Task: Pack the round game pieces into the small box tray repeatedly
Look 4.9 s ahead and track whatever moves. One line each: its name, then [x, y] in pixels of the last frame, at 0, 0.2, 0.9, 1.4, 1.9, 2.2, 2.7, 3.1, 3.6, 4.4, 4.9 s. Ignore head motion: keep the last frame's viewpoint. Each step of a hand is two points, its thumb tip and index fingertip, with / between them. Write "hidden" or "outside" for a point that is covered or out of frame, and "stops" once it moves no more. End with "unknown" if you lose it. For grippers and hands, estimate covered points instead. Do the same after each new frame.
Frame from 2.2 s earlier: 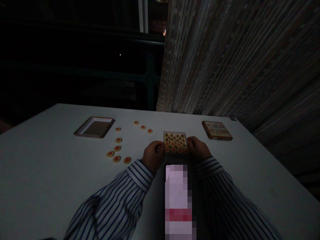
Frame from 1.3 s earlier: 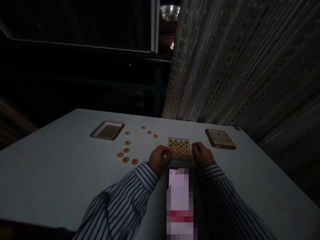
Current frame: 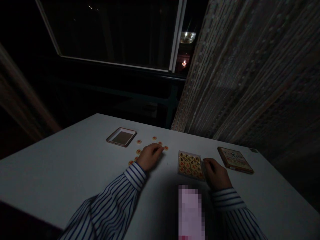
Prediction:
round wooden game piece with red character: [131, 163] [131, 163] [131, 163] [131, 163] [131, 162] [132, 158] [140, 149] [143, 150] [146, 148] [165, 151] [173, 154]
left hand: [163, 148]/[164, 150] [148, 142]/[148, 144] [129, 141]/[132, 140] [126, 140]/[130, 141] [126, 140]/[129, 140] [126, 140]/[129, 140] [137, 145]/[140, 144] [141, 149]/[143, 146] [145, 148]/[147, 144] [166, 156]/[165, 148] [177, 159]/[173, 152]
right hand: [206, 162]/[203, 162] [201, 159]/[199, 160] [164, 151]/[163, 149] [134, 164]/[136, 159] [128, 164]/[133, 161] [131, 160]/[133, 156] [138, 151]/[139, 148] [140, 154]/[142, 148] [158, 155]/[158, 145] [186, 160]/[184, 154] [199, 162]/[196, 158]

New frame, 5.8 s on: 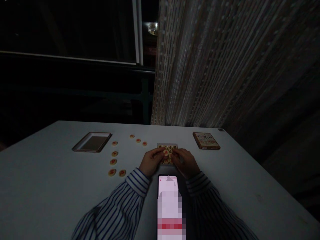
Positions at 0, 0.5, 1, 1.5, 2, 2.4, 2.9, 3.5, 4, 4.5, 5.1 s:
round wooden game piece with red character: [166, 153] [167, 154] [176, 150] [177, 152] [177, 151] [177, 152] [177, 152] [177, 153] [177, 153] [176, 152] hidden
left hand: [166, 153]/[166, 149] [167, 155]/[167, 152] [154, 150]/[155, 149] [154, 152]/[156, 151] [154, 152]/[156, 151] [155, 152]/[156, 151] [155, 152]/[157, 151] [155, 152]/[157, 152] [155, 152]/[157, 152] [155, 152]/[157, 152] [157, 156]/[158, 153]
right hand: [172, 156]/[171, 151] [167, 158]/[167, 152] [178, 154]/[176, 148] [177, 154]/[178, 151] [177, 154]/[178, 152] [177, 155]/[177, 152] [179, 155]/[176, 152] [179, 156]/[177, 153] [179, 156]/[177, 153] [180, 155]/[177, 153] [182, 157]/[180, 154]

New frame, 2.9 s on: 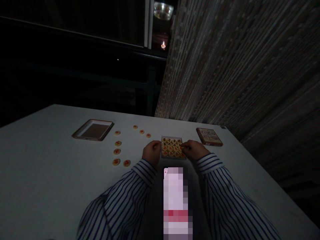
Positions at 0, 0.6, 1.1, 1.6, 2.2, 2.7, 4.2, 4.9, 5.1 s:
left hand: [160, 144]/[162, 144] [160, 145]/[162, 144] [160, 145]/[162, 144] [161, 145]/[162, 144] [162, 148]/[163, 146] [162, 149]/[163, 147] [135, 131]/[135, 132] [118, 133]/[118, 128] [118, 133]/[119, 128]
right hand: [184, 149]/[181, 146] [184, 150]/[181, 147] [184, 150]/[181, 147] [185, 150]/[181, 147] [187, 151]/[184, 148] [186, 152]/[181, 149] [188, 147]/[187, 149] [147, 134]/[148, 137] [143, 136]/[144, 138]

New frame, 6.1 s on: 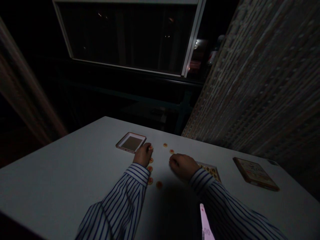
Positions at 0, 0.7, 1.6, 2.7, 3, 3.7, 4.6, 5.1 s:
round wooden game piece with red character: [150, 147] [150, 144] [156, 144] [183, 155] [190, 159] [209, 168] [206, 171] [218, 179]
left hand: [152, 149]/[152, 145] [153, 145]/[150, 140] [159, 146]/[157, 140] [187, 157]/[182, 147] [194, 160]/[189, 151] [209, 165]/[207, 160] [207, 169]/[205, 164] [218, 178]/[213, 174]
right hand: [171, 162]/[171, 163] [177, 163]/[176, 163] [192, 166]/[189, 165] [224, 179]/[218, 179] [231, 181]/[225, 180] [236, 185]/[230, 184] [233, 187]/[226, 186] [226, 188]/[220, 180]

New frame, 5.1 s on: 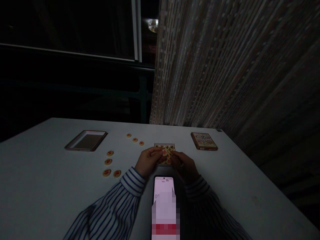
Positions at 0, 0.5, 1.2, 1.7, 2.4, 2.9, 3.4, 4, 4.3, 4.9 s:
round wooden game piece with red character: [165, 153] [167, 154] [176, 152] [179, 150] [174, 143] [172, 148] stops
left hand: [165, 152]/[164, 150] [167, 154]/[167, 153] [155, 152]/[154, 149] [154, 155]/[156, 151] stops
right hand: [172, 158]/[169, 153] [169, 159]/[166, 152] [176, 156]/[176, 150] [180, 153]/[180, 148] [175, 146]/[175, 142] [172, 151]/[172, 149] [174, 151]/[172, 149] stops

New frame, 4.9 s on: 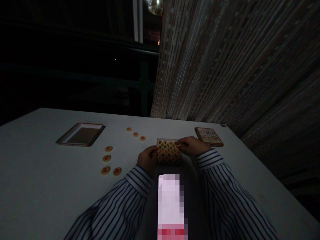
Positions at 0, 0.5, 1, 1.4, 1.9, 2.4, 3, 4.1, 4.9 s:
right hand: [180, 147]/[176, 144] [180, 148]/[176, 145] [180, 148]/[176, 145] [180, 148]/[176, 145] [180, 148]/[176, 145] [181, 147]/[177, 144] [180, 142]/[176, 138] [183, 153]/[181, 147] [185, 151]/[183, 146]

